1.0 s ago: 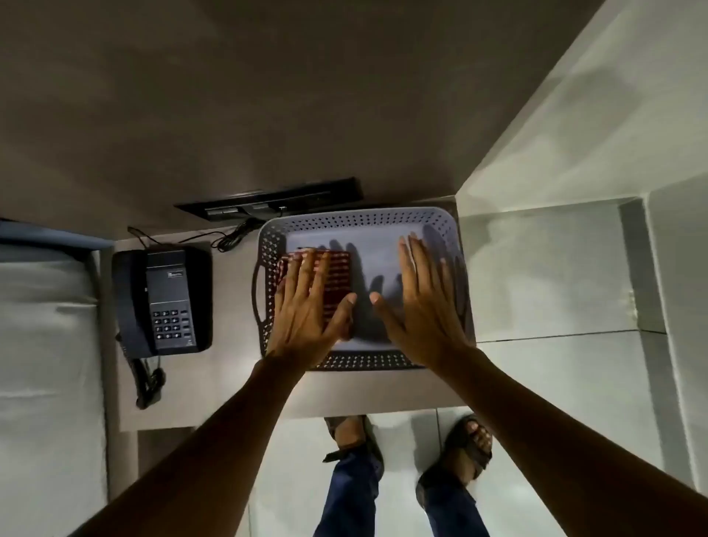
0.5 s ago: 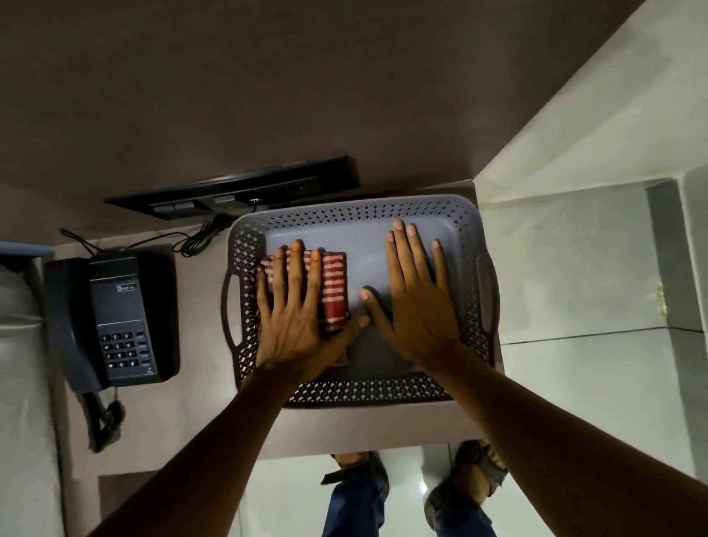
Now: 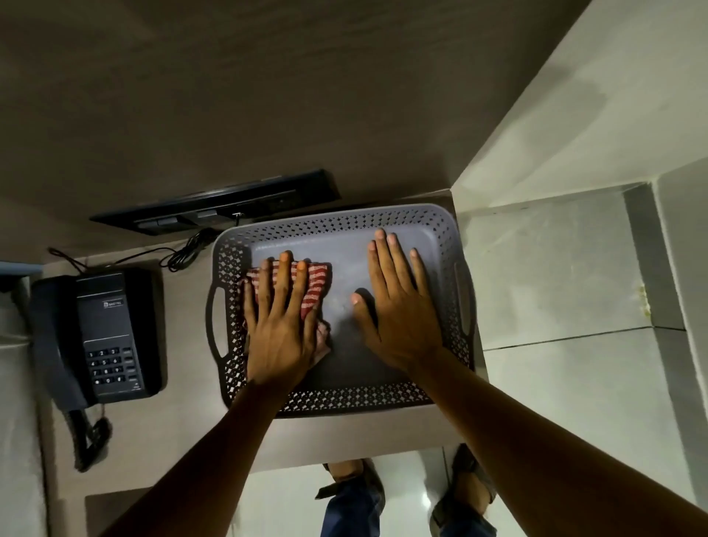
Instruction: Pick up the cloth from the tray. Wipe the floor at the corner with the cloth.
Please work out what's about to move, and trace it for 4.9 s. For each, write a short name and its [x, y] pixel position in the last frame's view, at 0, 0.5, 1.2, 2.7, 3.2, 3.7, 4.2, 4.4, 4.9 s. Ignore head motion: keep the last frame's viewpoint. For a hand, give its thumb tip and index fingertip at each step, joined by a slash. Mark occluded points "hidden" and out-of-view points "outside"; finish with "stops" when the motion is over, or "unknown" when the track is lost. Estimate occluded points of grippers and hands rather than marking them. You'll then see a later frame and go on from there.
red and white checked cloth: [291, 297] [364, 316] outside [631, 303] stops
left hand: [317, 310]/[298, 266] [356, 303]/[372, 296] outside [653, 320]/[648, 295] [640, 323]/[647, 305] [649, 327]/[648, 315] [647, 321]/[647, 308] stops
right hand: [358, 288]/[376, 242] [479, 351]/[483, 285] outside [613, 364]/[650, 348] [619, 366]/[650, 348] stops

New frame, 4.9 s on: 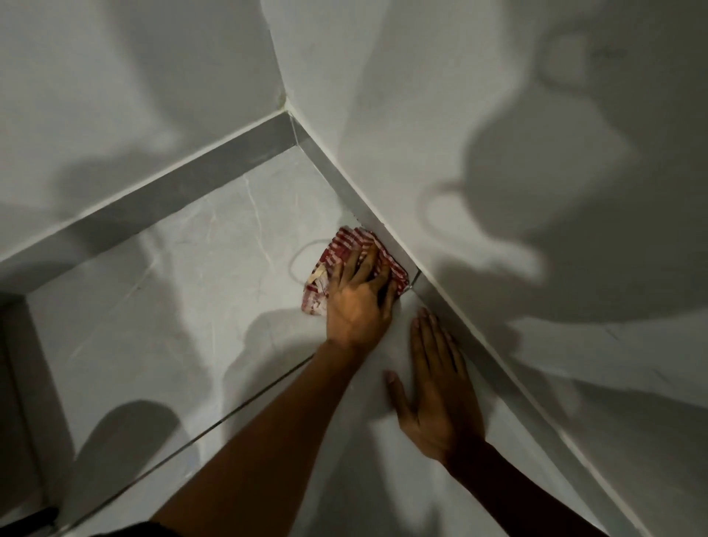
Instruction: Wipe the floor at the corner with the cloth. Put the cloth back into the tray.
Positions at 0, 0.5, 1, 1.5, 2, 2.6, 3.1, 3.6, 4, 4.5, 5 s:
red and white checked cloth: [352, 269] [328, 242] [348, 264] [355, 270] [358, 278] [339, 249] [366, 284] [280, 359] hidden hidden hidden
left hand: [393, 284]/[387, 265] [367, 247]/[349, 222] [388, 269]/[365, 239] [393, 288]/[376, 256] [393, 297]/[386, 270] [372, 267]/[366, 243] [380, 312]/[404, 287] [254, 315]/[309, 295] unknown
right hand: [391, 367]/[422, 322] [389, 370]/[419, 320] [391, 367]/[421, 321] [391, 367]/[424, 320] [394, 369]/[423, 321] [391, 369]/[421, 319] [388, 373]/[416, 321] [415, 438]/[461, 319] unknown

